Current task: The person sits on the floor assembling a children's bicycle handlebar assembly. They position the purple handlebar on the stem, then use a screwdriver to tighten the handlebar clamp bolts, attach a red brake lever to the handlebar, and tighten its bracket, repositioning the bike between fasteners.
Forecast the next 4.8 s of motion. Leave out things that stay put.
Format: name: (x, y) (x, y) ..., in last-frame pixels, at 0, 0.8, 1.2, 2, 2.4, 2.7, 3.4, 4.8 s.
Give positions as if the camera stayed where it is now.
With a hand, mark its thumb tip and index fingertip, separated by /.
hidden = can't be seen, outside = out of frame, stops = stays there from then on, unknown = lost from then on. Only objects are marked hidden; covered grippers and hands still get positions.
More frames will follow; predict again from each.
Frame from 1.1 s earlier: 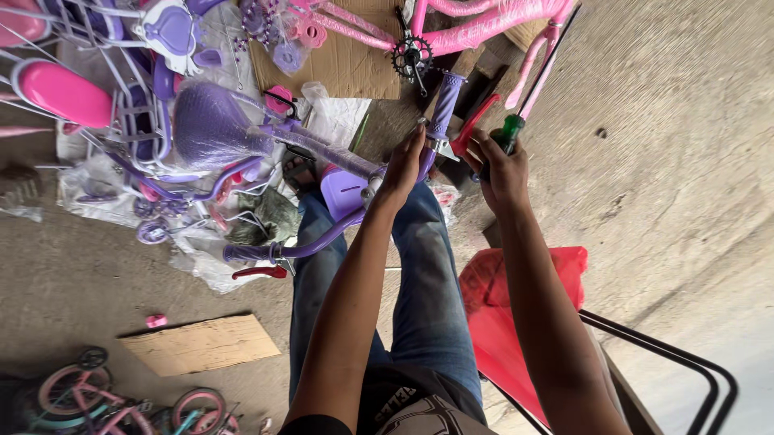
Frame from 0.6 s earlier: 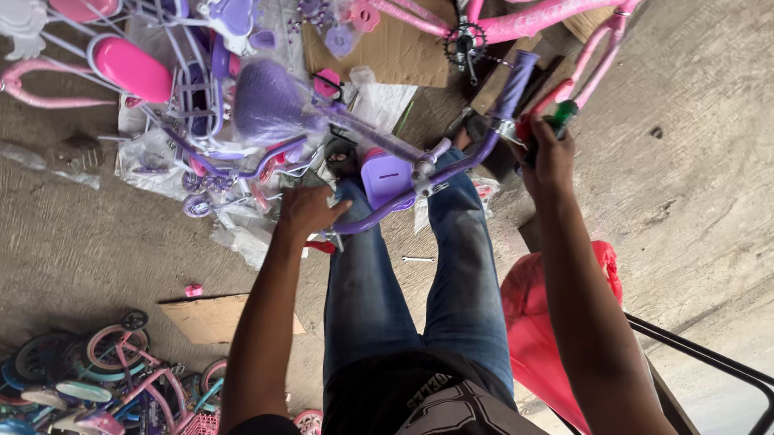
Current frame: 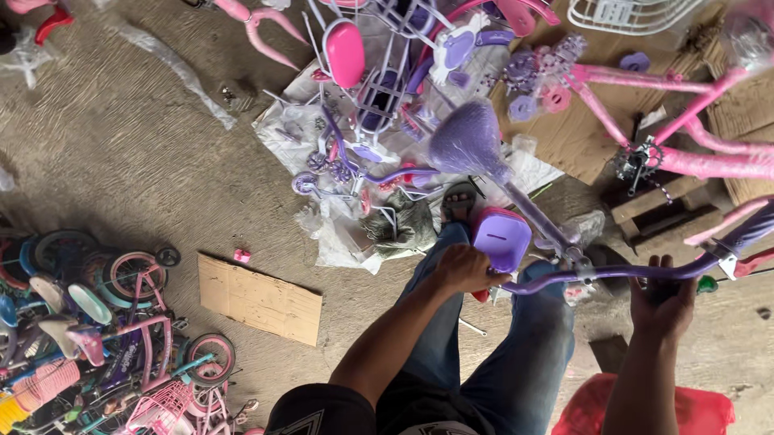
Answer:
green-handled screwdriver: (705, 285) (628, 284) (614, 272) (607, 271) (611, 273) (607, 270) (612, 273) (604, 279)
left hand: (514, 278)/(483, 271) (482, 287)/(461, 294) (472, 269)/(460, 269) (458, 307)/(459, 269) (474, 315)/(466, 276) (471, 310)/(464, 272) (478, 305)/(478, 285) (486, 317)/(486, 295)
right hand: (709, 264)/(689, 248) (606, 259)/(606, 255) (597, 254)/(592, 253) (600, 251)/(587, 251) (604, 252)/(595, 251) (599, 250)/(591, 252) (605, 251)/(592, 252) (601, 258)/(583, 256)

